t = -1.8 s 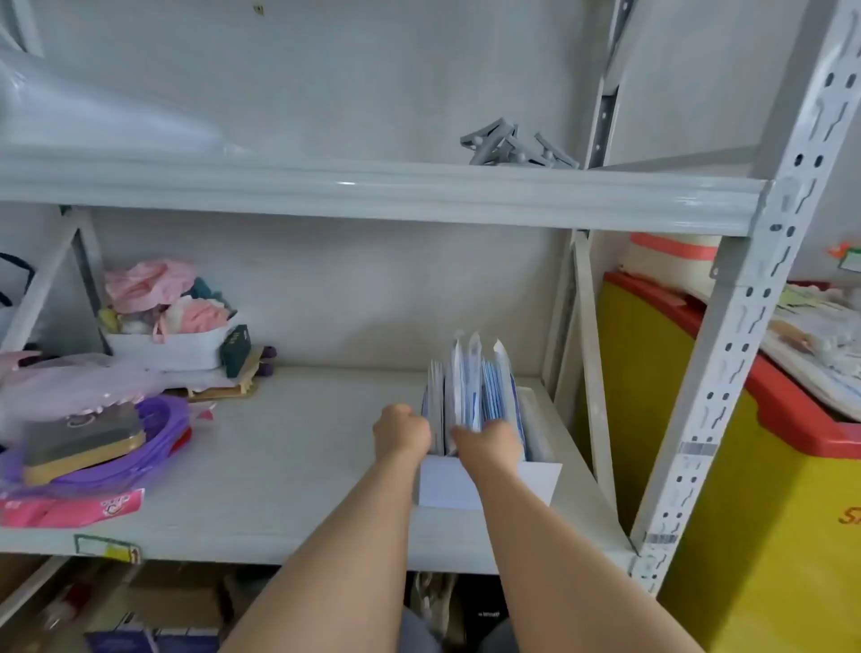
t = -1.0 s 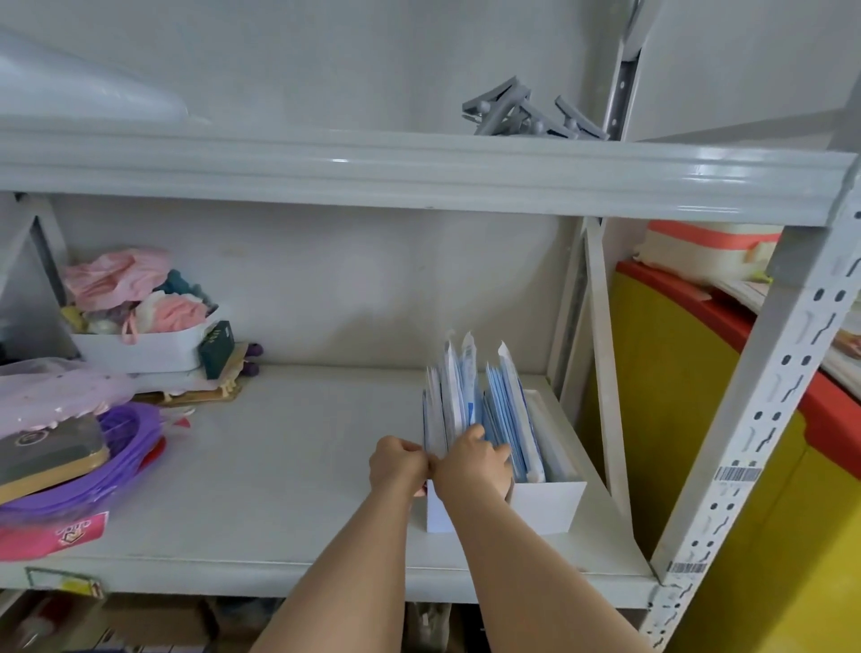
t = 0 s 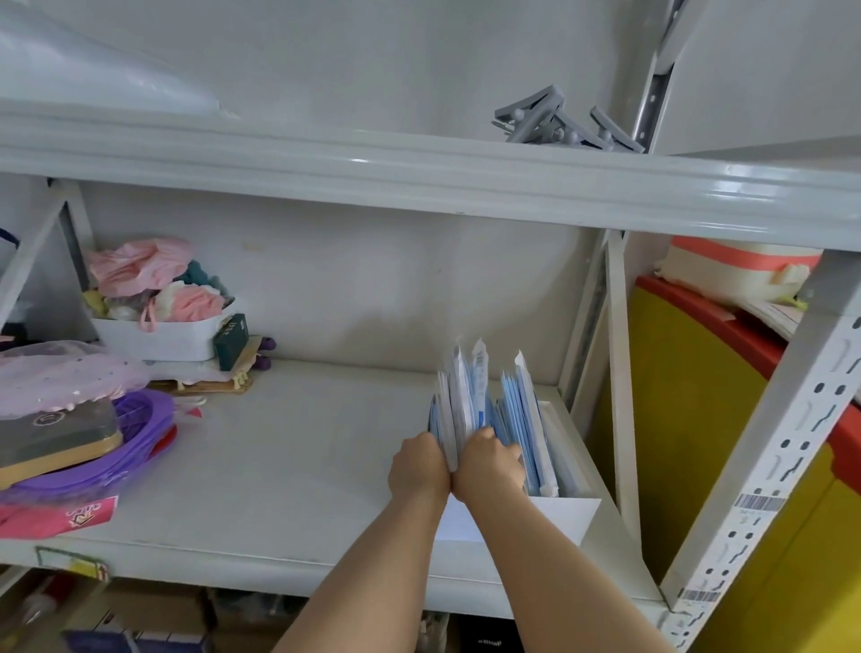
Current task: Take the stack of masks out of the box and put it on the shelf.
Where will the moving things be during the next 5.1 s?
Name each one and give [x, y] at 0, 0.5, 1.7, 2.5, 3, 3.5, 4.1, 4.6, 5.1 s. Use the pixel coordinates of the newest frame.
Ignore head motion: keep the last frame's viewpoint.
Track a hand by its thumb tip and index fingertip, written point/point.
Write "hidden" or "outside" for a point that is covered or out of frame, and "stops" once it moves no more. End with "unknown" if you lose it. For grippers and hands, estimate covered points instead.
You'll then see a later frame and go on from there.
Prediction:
stack of wrapped blue masks: [460, 404] [459, 400] [473, 378] [380, 345] [355, 439] [356, 460] [355, 466] [305, 467] [305, 467]
white mask packs with blue stripe: hidden hidden hidden [371, 320] [367, 394] [369, 418] [354, 445] stops
pale blue open box: [457, 518] [457, 504] [473, 497] [453, 453] [453, 453] [453, 453] [453, 453] [453, 453] [447, 470]
left hand: [427, 456]/[432, 454] [433, 468]/[435, 461] [438, 441]/[438, 449] [370, 337]/[398, 350] unknown
right hand: [472, 476]/[493, 435] [455, 459]/[500, 431] [472, 405]/[513, 371] [368, 382]/[407, 353] [381, 404]/[381, 432] [387, 436]/[391, 452] [442, 376]/[439, 392] [446, 429]/[437, 436] [437, 432]/[439, 435]

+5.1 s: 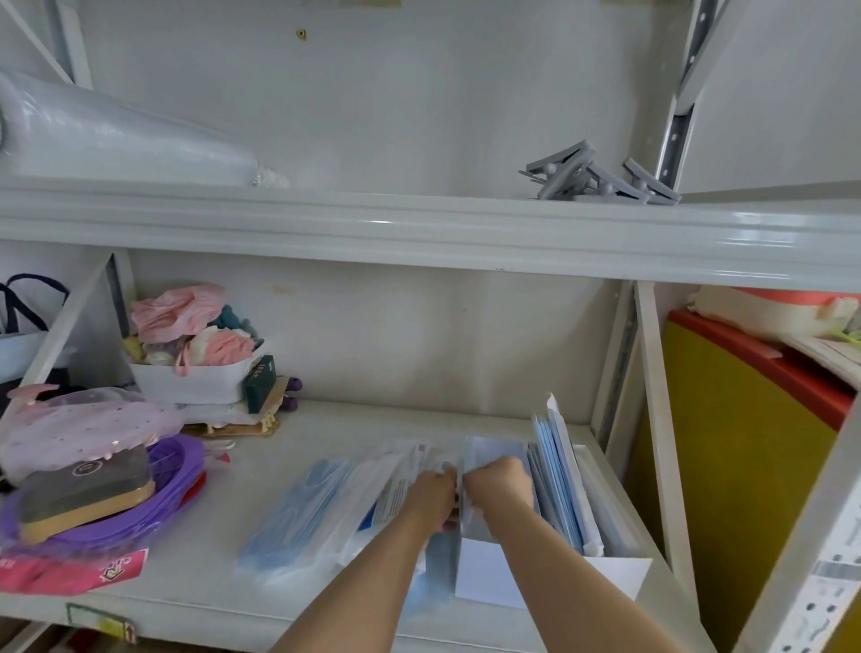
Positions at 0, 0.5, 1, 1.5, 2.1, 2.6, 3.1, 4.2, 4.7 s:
stack of wrapped blue masks: [336, 518] [336, 518] [336, 518] [336, 518] [405, 527] [401, 531] [395, 534] stops
stack of white and blue masks: [562, 482] [562, 482] [562, 482] [562, 482] [562, 482] [594, 467] [578, 468] [589, 472] [586, 469]
single wrapped blue mask: [459, 485] [451, 410] [341, 447] [316, 499] [378, 489] [362, 499] [344, 513] stops
pale blue open box: [490, 532] [516, 532] [474, 514] [510, 526] [519, 531] [552, 517] stops
left hand: [451, 469]/[464, 495] [453, 437]/[462, 443] [342, 445]/[327, 456] [325, 504]/[292, 525] [393, 506]/[358, 508] [376, 483]/[329, 507] [451, 456]/[440, 464] [554, 496]/[549, 500] [562, 494]/[558, 487]
right hand: [471, 483]/[473, 485] [463, 427]/[462, 430] [455, 531]/[474, 539] [522, 540]/[531, 532] [501, 549]/[522, 544] [561, 466]/[568, 486] [551, 492]/[598, 484] [567, 501]/[598, 508] [554, 520]/[585, 507]

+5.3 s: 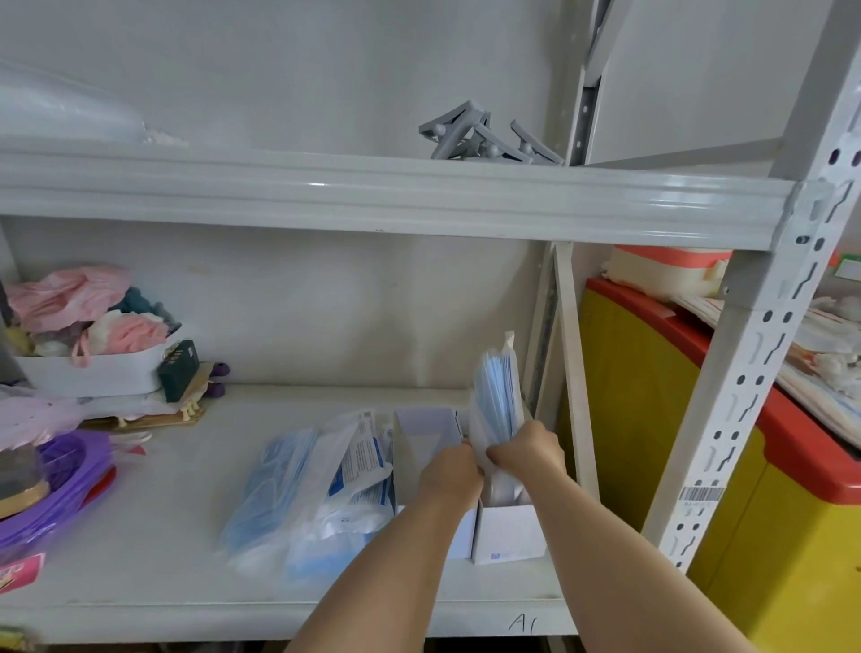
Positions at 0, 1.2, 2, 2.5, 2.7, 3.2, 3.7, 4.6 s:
stack of white and blue masks: [498, 417] [332, 371] [265, 483] [273, 474] [277, 470] [278, 460] [275, 459] [265, 493]
clear packet of blue masks: hidden hidden [289, 467] [300, 455] [299, 450] [322, 453] [320, 448] [321, 358]
left hand: [473, 458]/[475, 461] [309, 338]/[331, 377] [240, 451]/[212, 475] [282, 443]/[244, 464] [280, 453]/[250, 465] [289, 461]/[251, 463] [285, 461]/[254, 466] [254, 434]/[237, 457]
right hand: [493, 452]/[515, 439] [290, 374]/[318, 388] [291, 479]/[308, 451] [279, 488]/[298, 472] [290, 474]/[299, 473] [332, 467]/[382, 448] [321, 461]/[355, 446] [358, 357]/[365, 373]

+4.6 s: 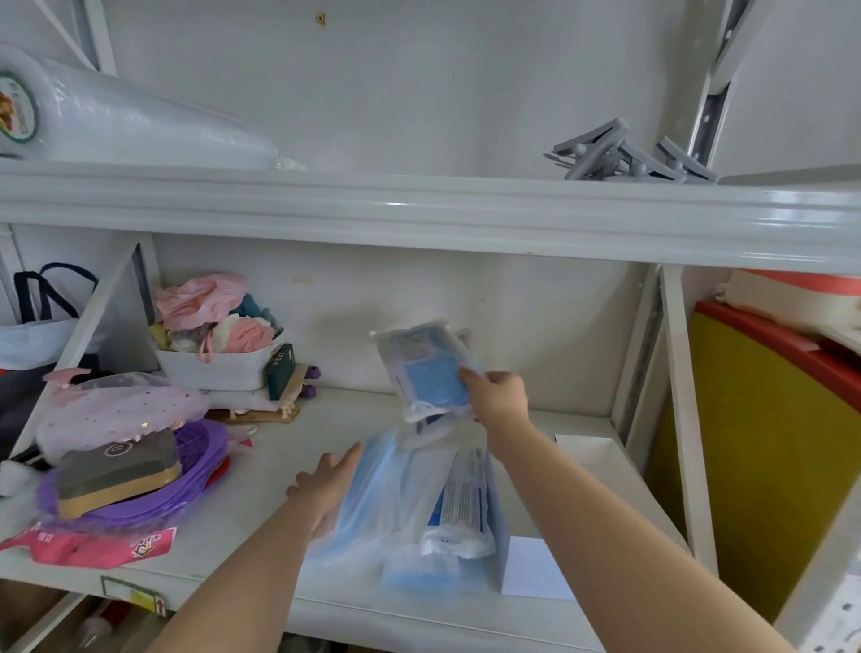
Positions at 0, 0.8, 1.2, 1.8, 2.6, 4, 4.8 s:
stack of white and blue masks: [363, 498] [290, 500] stops
clear packet of blue masks: [426, 372] [391, 404] [395, 432] [405, 435] [416, 361] hidden hidden
white mask packs with blue stripe: [459, 502] [448, 518] [443, 524] [467, 351] [460, 416] [450, 398] [516, 392]
left hand: [355, 439]/[334, 459] [394, 404]/[371, 399] [394, 434]/[370, 428] [406, 433]/[384, 431] [462, 442]/[459, 424] [464, 390]/[455, 380] [475, 370]/[463, 380]
right hand: [462, 373]/[469, 390] [454, 456]/[456, 456] [459, 485]/[449, 490] [470, 372]/[483, 354] [433, 467]/[432, 441] [447, 422]/[479, 398] [527, 400]/[531, 396]

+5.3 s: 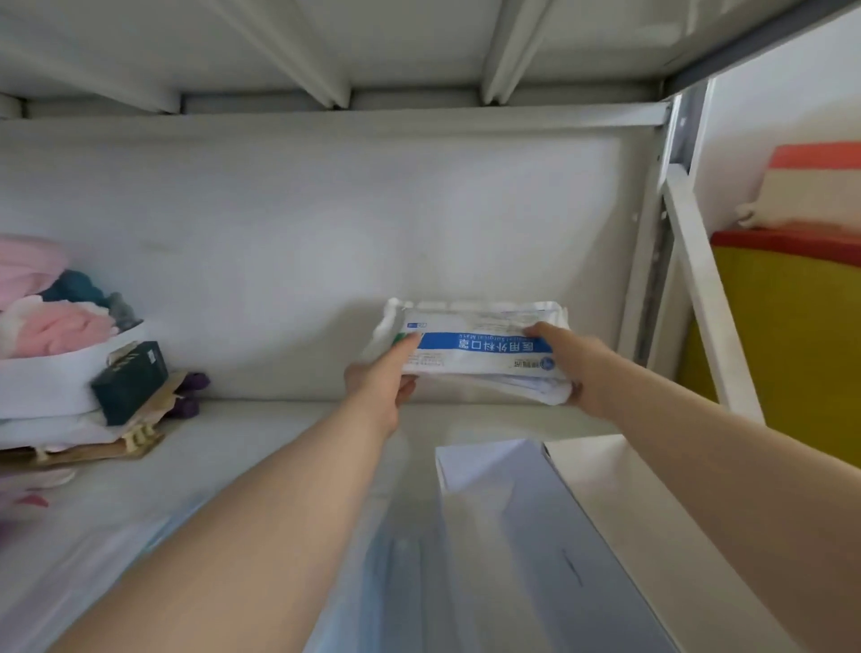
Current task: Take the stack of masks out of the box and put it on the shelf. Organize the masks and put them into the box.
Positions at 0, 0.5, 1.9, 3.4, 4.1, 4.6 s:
stack of white and blue masks: [114, 559] [114, 559] [184, 574] [277, 591] [313, 545] [324, 444]
white mask packs with blue stripe: [474, 347] [481, 420] [485, 475] stops
left hand: [422, 337]/[407, 346] [441, 423]/[410, 422] [106, 608]/outside [271, 502]/[269, 630] [244, 415]/[315, 478] [211, 360]/[288, 375]
right hand: [514, 334]/[521, 351] [526, 414]/[549, 409] [579, 650]/[577, 630] [285, 578]/[313, 596] [220, 617]/[310, 527] [282, 527]/[332, 438]

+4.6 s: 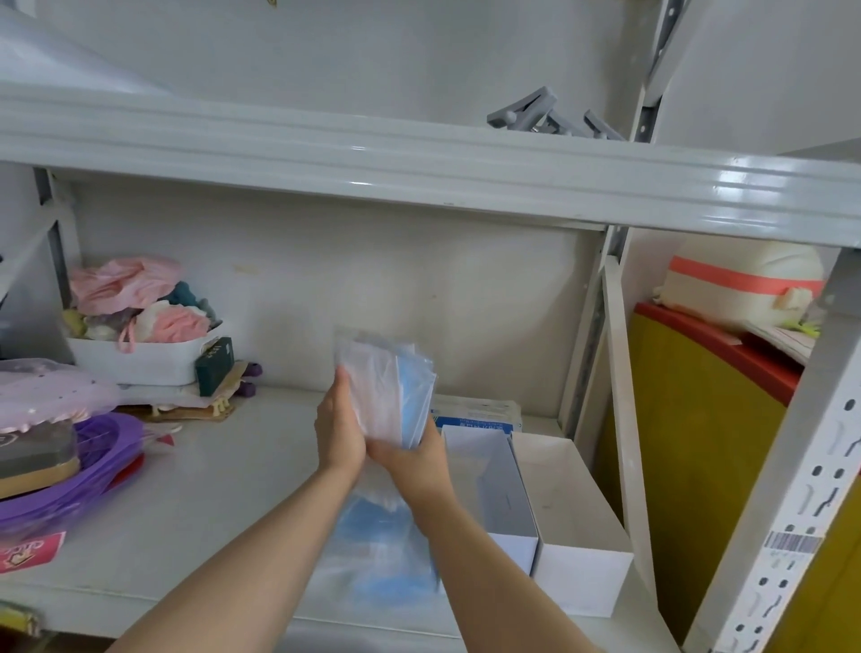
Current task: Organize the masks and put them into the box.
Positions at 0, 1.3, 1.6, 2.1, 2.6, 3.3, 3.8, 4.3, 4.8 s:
stack of wrapped blue masks: [381, 555] [381, 555] [381, 555] [390, 535] [366, 521] [360, 505] [358, 448] [371, 381] [684, 422]
stack of white and blue masks: [385, 411] [498, 491] [502, 490] [506, 488] [506, 488] [506, 488] [506, 488] [506, 488] [511, 514]
left hand: [344, 365]/[365, 374] [472, 457]/[480, 463] [472, 405]/[475, 425] [372, 451]/[363, 461] [347, 487]/[341, 505] [375, 488]/[372, 501] [335, 509]/[360, 464] [349, 418]/[381, 385] [597, 472]/[520, 379]
right hand: [362, 448]/[384, 410] [489, 459]/[509, 468] [490, 423]/[502, 448] [396, 410]/[390, 419] [393, 517]/[396, 508] [334, 495]/[378, 496] [343, 497]/[407, 438] [355, 398]/[400, 366] [628, 398]/[664, 385]

